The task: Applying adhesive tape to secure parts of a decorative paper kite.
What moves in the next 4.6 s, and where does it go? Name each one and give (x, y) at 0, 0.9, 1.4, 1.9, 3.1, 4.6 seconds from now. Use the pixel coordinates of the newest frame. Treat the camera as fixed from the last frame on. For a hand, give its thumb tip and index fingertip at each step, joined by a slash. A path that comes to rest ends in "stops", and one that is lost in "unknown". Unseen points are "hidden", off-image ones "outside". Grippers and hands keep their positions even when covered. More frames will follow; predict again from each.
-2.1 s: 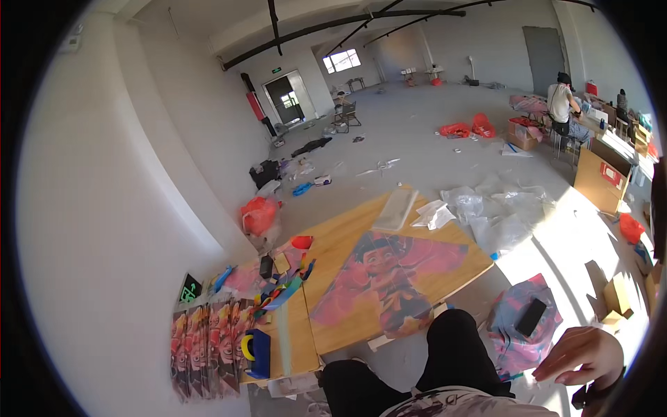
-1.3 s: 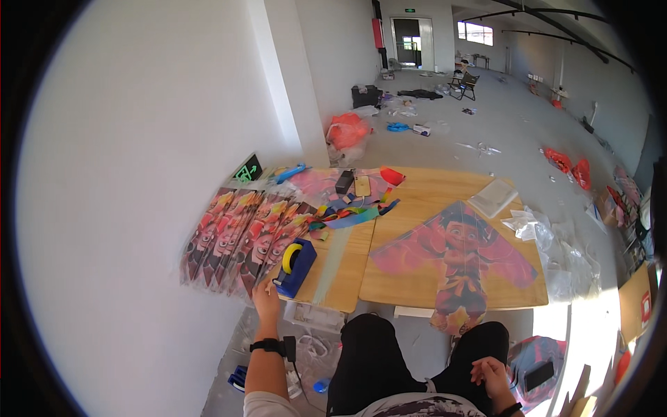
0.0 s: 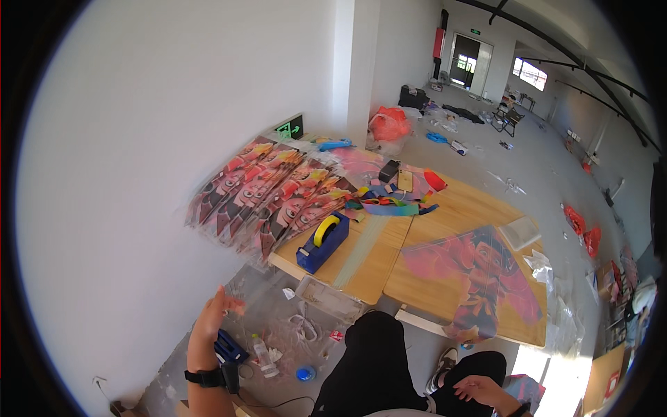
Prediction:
long clear tape strip: (266, 273) (271, 311) (269, 307) (292, 308) (484, 343) (483, 341)
left hand: (220, 286)/(241, 308) (238, 342)/(237, 344) (242, 345)/(242, 345) (269, 358)/(268, 356) (419, 372)/(422, 364) (420, 357)/(418, 350)
right hand: (466, 381)/(459, 384) (305, 275)/(302, 276) (299, 263)/(298, 270) (318, 261)/(315, 265) (534, 323)/(541, 313) (536, 322)/(536, 322)

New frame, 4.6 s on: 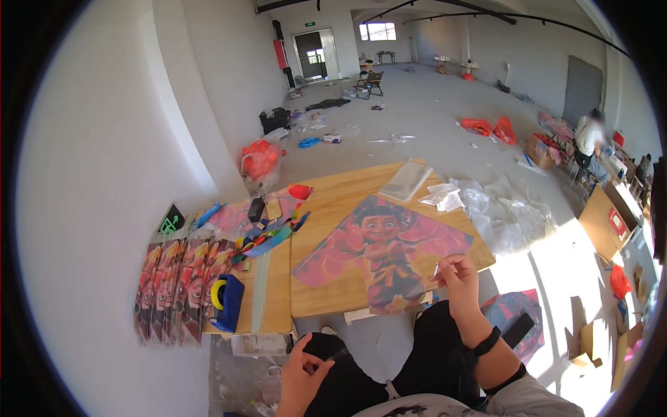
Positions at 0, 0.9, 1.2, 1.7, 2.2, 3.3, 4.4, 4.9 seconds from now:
long clear tape strip: (384, 317) (326, 222) (317, 220) (316, 229) (314, 235) (317, 237) stops
left hand: (329, 360)/(323, 355) (301, 274)/(297, 272) (292, 270)/(290, 270) (294, 275)/(282, 264) (298, 279)/(285, 267) (299, 279)/(286, 267) (295, 283)/(287, 274) (317, 287)/(308, 268)
right hand: (441, 263)/(441, 263) (390, 192)/(389, 190) (371, 195)/(371, 194) (360, 207)/(361, 207) (355, 215)/(357, 215) (357, 220)/(360, 219) stops

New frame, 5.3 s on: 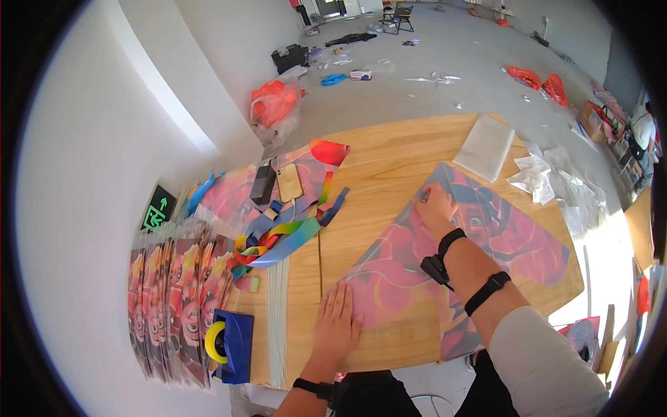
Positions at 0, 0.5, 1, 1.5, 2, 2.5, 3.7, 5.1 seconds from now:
short clear tape strip: hidden hidden hidden hidden hidden hidden (227, 361) outside
left hand: (361, 316)/(349, 288) (361, 317)/(347, 288) (361, 315)/(348, 287) (360, 315)/(347, 288) (364, 309)/(352, 283) (299, 342)/(295, 326) (218, 358)/(223, 364) outside
right hand: (416, 202)/(424, 193) (376, 268)/(373, 239) (396, 254)/(390, 229) (414, 226)/(410, 205) (445, 245)/(435, 213) (510, 370)/(504, 358) (508, 368)/(501, 370) outside

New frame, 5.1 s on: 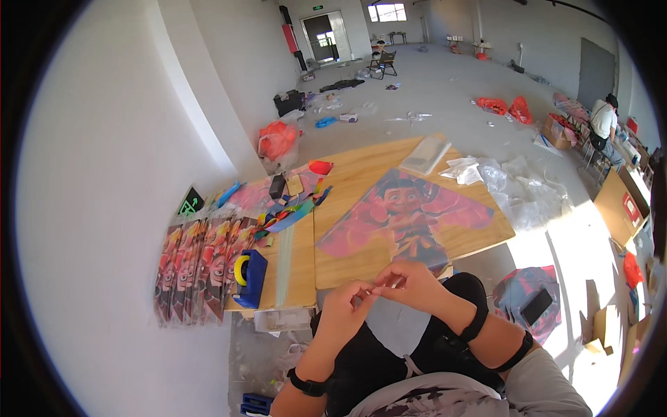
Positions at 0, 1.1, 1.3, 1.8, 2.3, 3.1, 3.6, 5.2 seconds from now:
short clear tape strip: (373, 290) (404, 210) (384, 197) (375, 194) stops
left hand: (375, 297)/(373, 291) (395, 236)/(393, 232) (375, 216)/(374, 212) (373, 212)/(371, 201) stops
right hand: (377, 292)/(380, 283) (412, 187)/(417, 188) (393, 184)/(397, 185) (379, 188)/(381, 188) (380, 193)/(382, 193) stops

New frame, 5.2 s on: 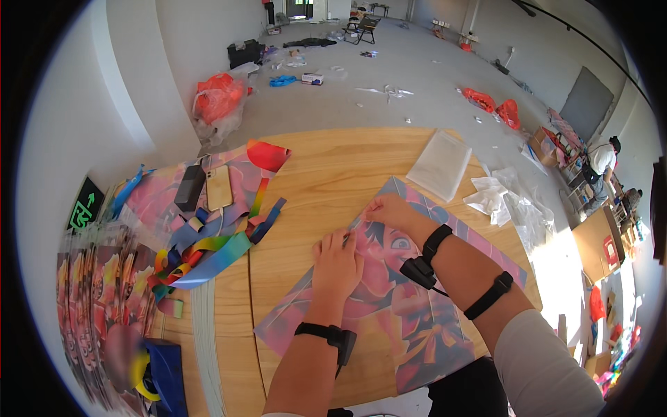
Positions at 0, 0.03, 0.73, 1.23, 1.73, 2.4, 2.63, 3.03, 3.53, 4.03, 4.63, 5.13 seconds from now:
left hand: (355, 254)/(354, 234) (355, 254)/(354, 235) (355, 254)/(353, 235) (359, 257)/(359, 228) (362, 256)/(359, 230) (361, 254)/(358, 230) (361, 254)/(358, 229) (360, 256)/(356, 230) (358, 254)/(358, 229) (341, 245)/(350, 235) (246, 284)/(249, 265) (174, 408)/(165, 397)
right hand: (363, 217)/(366, 216) (363, 217)/(366, 216) (365, 217)/(369, 216) (363, 218)/(367, 216) (365, 219)/(368, 217) (363, 218)/(372, 216) (361, 218)/(374, 213) (366, 229)/(360, 212) (372, 241)/(368, 212) (386, 241)/(387, 214) (448, 412)/(436, 407) (450, 396)/(447, 399)

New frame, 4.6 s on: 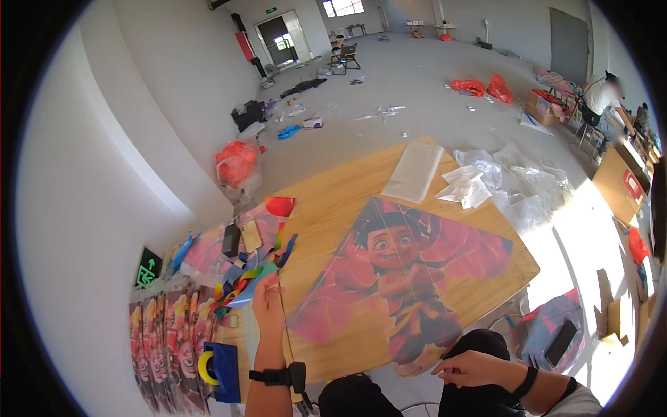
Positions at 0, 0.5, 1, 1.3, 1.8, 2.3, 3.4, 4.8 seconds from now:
small clear tape piece: hidden hidden hidden hidden (222, 387) (232, 390) outside outside
left hand: (274, 289)/(274, 276) (230, 398)/(223, 390) (218, 367)/(219, 365) (202, 361)/(221, 367) (211, 388)/(220, 392) (230, 390)/(235, 390) outside outside
right hand: (443, 379)/(435, 376) (451, 366)/(450, 369) (460, 363)/(458, 367) (464, 361)/(462, 366) (463, 363)/(461, 368) (459, 366)/(458, 371) outside outside

